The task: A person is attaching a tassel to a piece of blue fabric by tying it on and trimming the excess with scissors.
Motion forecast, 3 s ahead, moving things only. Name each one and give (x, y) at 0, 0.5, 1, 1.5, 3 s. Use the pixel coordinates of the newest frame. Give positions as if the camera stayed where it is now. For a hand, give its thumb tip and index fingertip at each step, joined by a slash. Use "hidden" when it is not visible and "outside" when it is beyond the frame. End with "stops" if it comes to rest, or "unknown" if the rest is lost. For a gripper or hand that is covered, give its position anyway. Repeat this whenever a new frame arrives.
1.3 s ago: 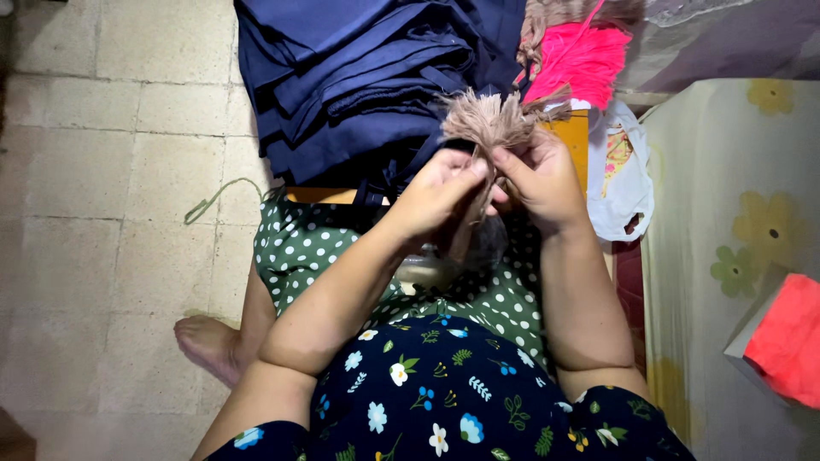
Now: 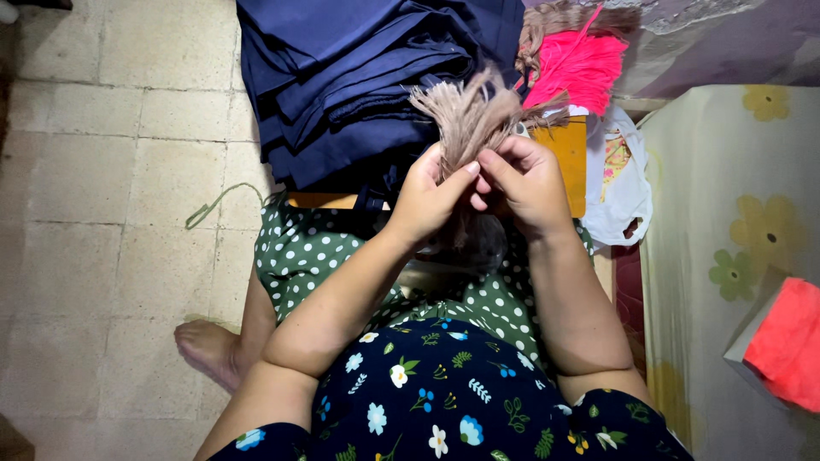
thick bundle of beige threads: (464, 151) (444, 146) (376, 134) (400, 138) (593, 142)
thin beige thread tassel: hidden (493, 147) (604, 114) (498, 139) (490, 135)
left hand: (478, 161)/(476, 155) (462, 149)/(465, 145) (392, 124)/(399, 128) (415, 132)/(419, 136) (465, 170)/(461, 150)
right hand: (475, 156)/(477, 166) (498, 134)/(493, 137) (597, 110)/(592, 109) (502, 122)/(498, 122) (589, 114)/(583, 127)

